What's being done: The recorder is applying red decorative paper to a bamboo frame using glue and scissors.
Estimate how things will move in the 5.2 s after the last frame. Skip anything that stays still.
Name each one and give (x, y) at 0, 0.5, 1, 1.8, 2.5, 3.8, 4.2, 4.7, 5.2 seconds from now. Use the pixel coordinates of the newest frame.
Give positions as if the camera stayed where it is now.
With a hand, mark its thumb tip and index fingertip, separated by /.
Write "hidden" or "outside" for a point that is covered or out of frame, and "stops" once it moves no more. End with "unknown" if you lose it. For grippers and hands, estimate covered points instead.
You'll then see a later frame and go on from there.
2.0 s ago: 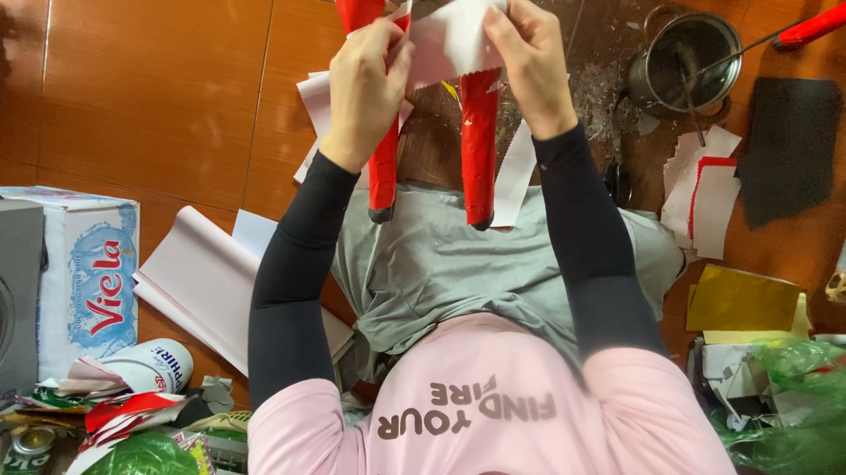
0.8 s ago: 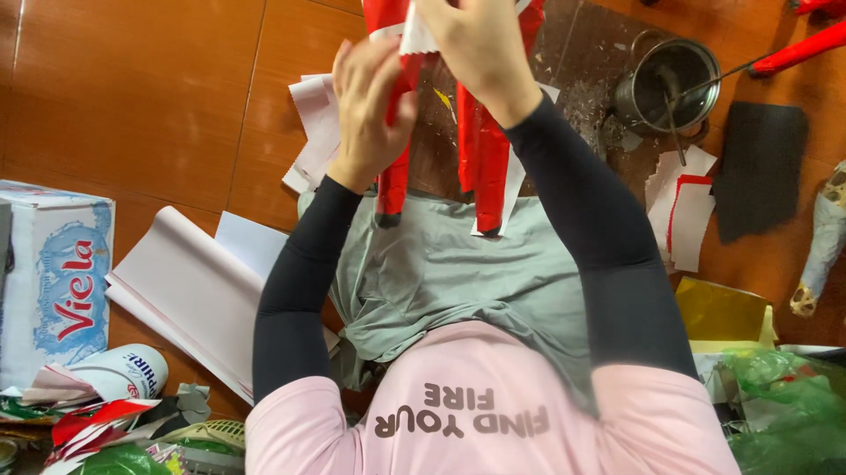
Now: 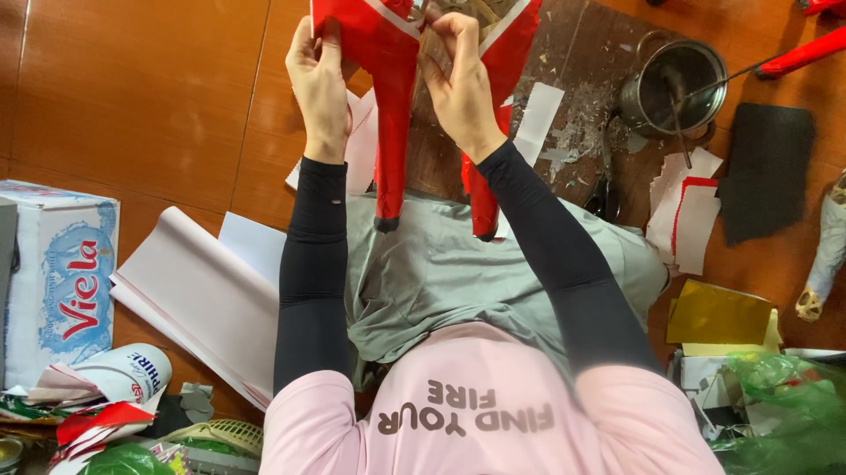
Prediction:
bamboo horse frame with red legs: (430, 59) (440, 63) (438, 61) (444, 61) (445, 67) (445, 89) (456, 99) (420, 75) (420, 75)
red and white serrated paper strip: (360, 32) (379, 33) (388, 33) (394, 37) (392, 35) hidden hidden hidden hidden
long red and white paper strip: (533, 135) (533, 135) (533, 135) (533, 135) (533, 135) (533, 135) (533, 135) (595, 163) (607, 158)
thin glue brush: (679, 127) (679, 127) (679, 127) (679, 127) (679, 127) (679, 127) (689, 121) (700, 114) (669, 129)
left hand: (329, 24)/(342, 17) (354, 11)/(366, 11) outside (370, 11)/outside (356, 6)/outside (382, 129)/(371, 85) (465, 235)/(470, 220) (487, 235)/(470, 226) (484, 240)/(494, 224)
right hand: (420, 55)/(435, 25) (409, 27)/(450, 1) (405, 29)/outside (408, 34)/outside (406, 21)/outside (439, 54)/(426, 42) (536, 214)/(538, 204) (670, 139)/(695, 118) (674, 144)/(668, 156)

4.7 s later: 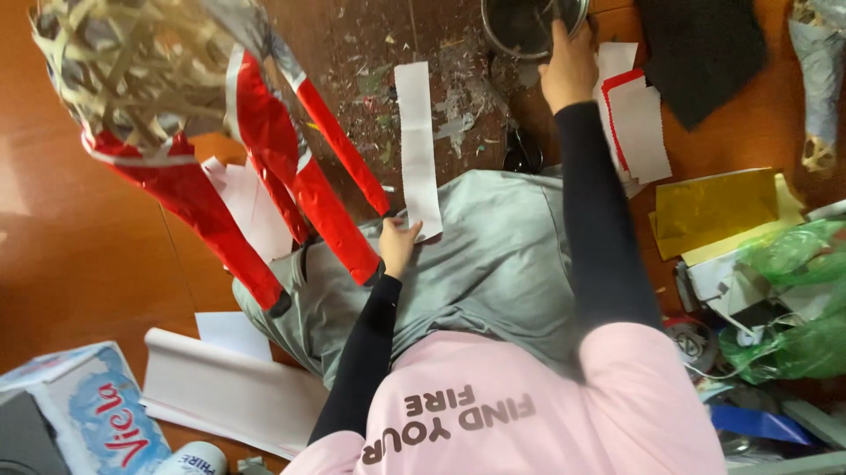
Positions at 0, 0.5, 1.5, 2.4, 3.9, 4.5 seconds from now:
bamboo horse frame with red legs: (218, 119) (218, 119) (218, 119) (218, 119) (218, 119) (227, 170)
long red and white paper strip: (418, 148) (420, 143) (383, 165) (374, 171) (370, 196) (311, 225)
thin glue brush: (550, 24) (527, 54) (427, 205) (451, 229) (539, 52) (539, 52)
left hand: (419, 223)/(401, 221) (417, 230)/(422, 210) (415, 221)/(420, 211) (402, 186)/(415, 174) (413, 185)/(429, 174) (332, 275)/(346, 248)
right hand: (545, 57)/(559, 24) (549, 60)/(550, 75) (457, 225)/(441, 206) (479, 265)/(472, 250) (444, 186)/(440, 183) (384, 171)/(371, 172)

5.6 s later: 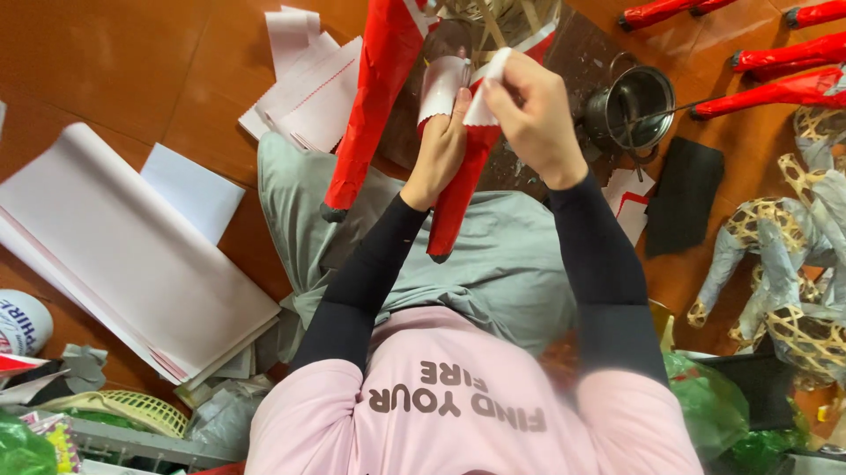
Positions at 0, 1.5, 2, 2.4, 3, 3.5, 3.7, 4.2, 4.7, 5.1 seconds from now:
bamboo horse frame with red legs: (449, 66) (432, 50) (427, 49) (419, 50) (419, 47) (406, 48) stops
long red and white paper strip: (463, 90) (418, 83) (435, 81) (491, 67) (488, 70) (471, 69) (470, 67) (476, 68) (466, 65) hidden
left hand: (462, 101)/(477, 117) (417, 84)/(432, 62) (469, 92)/(456, 72) (483, 116)/(496, 73) (495, 111)/(481, 37) (490, 110)/(462, 33) (487, 109)/(460, 33) (484, 106)/(466, 31) (480, 111)/(443, 37) (486, 156)/(435, 89)
right hand: (492, 83)/(491, 93) (439, 98)/(454, 74) (520, 102)/(515, 77) (478, 122)/(528, 65) (517, 57)/(500, 62) (496, 48)/(482, 45) (490, 52)/(477, 45) (507, 63)/(513, 40) (509, 39)/outside (439, 44)/outside

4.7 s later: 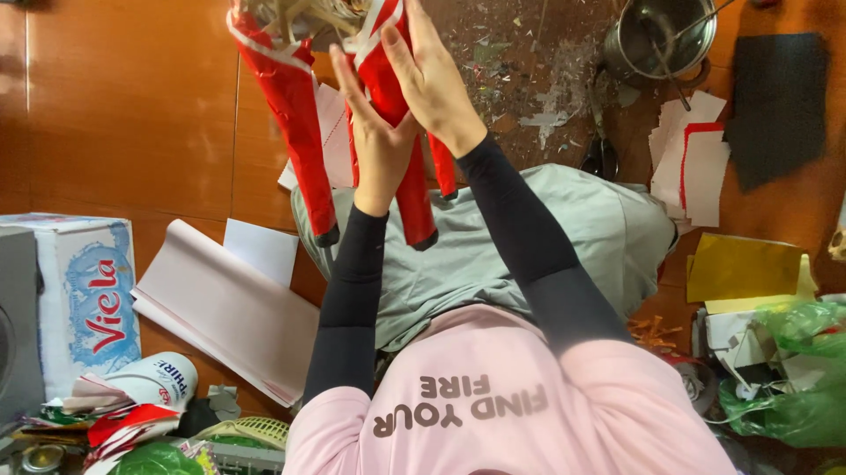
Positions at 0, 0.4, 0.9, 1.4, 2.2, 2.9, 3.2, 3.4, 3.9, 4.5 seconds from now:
bamboo horse frame with red legs: (344, 66) (354, 64) (375, 67) (356, 85) (339, 36) stops
stack of pale pink paper strips: (669, 148) (669, 148) (669, 148) (669, 148) (669, 148) (669, 148) (669, 148) (669, 148) (792, 170) (724, 160)
short red-edged pale paper piece: (703, 174) (703, 174) (703, 174) (703, 174) (703, 174) (713, 175) (716, 183) (729, 194) (728, 194) (718, 168)
left hand: (419, 107)/(342, 58) (442, 148)/(374, 102) (410, 206)/(396, 167) (349, 225)/(323, 183) (461, 255)/(469, 264) (476, 240)/(477, 254) (478, 239)/(479, 254) (479, 239)/(480, 253) (478, 236)/(480, 251) (513, 196)/(533, 198)
right hand: (395, 36)/outside (356, 61)/outside (418, 35)/(418, 26) (414, 229)/(427, 149) (611, 189)/(620, 173) (700, 200)/(726, 201) (715, 206)/(717, 206) (709, 227)/(706, 199) (694, 212)/(689, 195) (596, 209)/(584, 188)

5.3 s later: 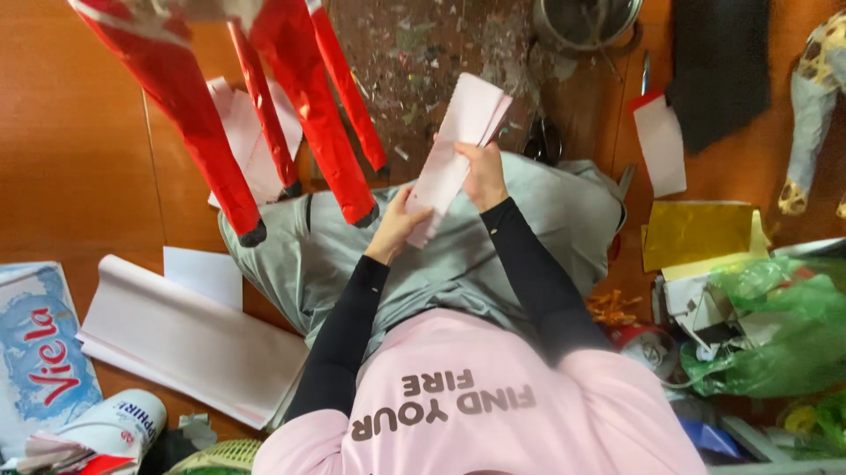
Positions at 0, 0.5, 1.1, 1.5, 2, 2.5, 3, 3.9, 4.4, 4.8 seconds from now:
thin glue brush: (604, 50) (591, 40) (555, 54) (435, 132) (424, 175) (436, 138) (434, 193) hidden hidden (556, 60)
stack of pale pink paper strips: (456, 152) (446, 101) stops
red and white serrated paper strip: hidden hidden (416, 123) (418, 142) (418, 143) (421, 148) (415, 143) (413, 139) (437, 161) (434, 178)
left hand: (433, 209)/(430, 190) (428, 148)/(419, 128) (410, 169)/(414, 163) (418, 188)/(416, 175) (424, 188)/(429, 176) (420, 195)/(425, 176) (425, 187)/(428, 171) (401, 150)/(421, 141) (434, 164)/(449, 165) (422, 195)/(414, 183)
right hand: (453, 149)/(442, 138) (570, 66)/(590, 34) (563, 109)/(560, 91) (468, 156)/(457, 144) (458, 208)/(445, 187) (459, 180)/(456, 153) (461, 238)/(454, 216) (523, 217)/(521, 201) (460, 187)/(453, 166) (444, 198)/(433, 166)

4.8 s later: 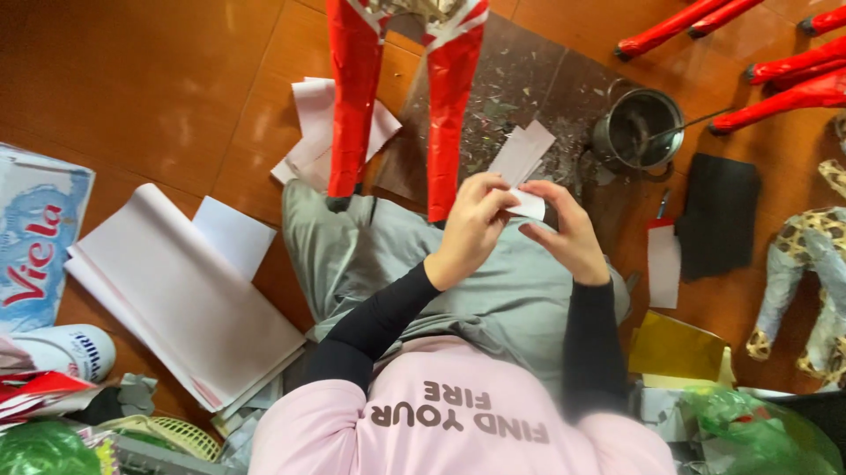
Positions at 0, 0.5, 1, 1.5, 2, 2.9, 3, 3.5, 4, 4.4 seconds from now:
bamboo horse frame with red legs: (403, 53) (403, 53) (406, 54) (397, 92) (407, 86) (406, 70) stops
red and white serrated paper strip: (525, 205) (495, 173) (579, 188) (481, 133) (425, 112) (423, 79) (426, 79) (439, 76) (451, 73) (450, 75)
left hand: (508, 216)/(512, 201) (482, 184)/(485, 170) (453, 180)/(417, 139) (393, 209)/(411, 207) (386, 106)/(401, 97) (437, 92)/(417, 55) (437, 93)/(415, 59) (466, 100)/(437, 57) (453, 99)/(458, 48) (456, 100)/(452, 48)
right hand: (524, 225)/(526, 195) (511, 207)/(538, 164) (579, 196)/(554, 186) (481, 146)/(456, 138) (484, 115)/(478, 86) (461, 90)/(497, 53) (462, 96)/(498, 51) (475, 82)/(522, 33) (451, 95)/(471, 92) (465, 84)/(471, 94)

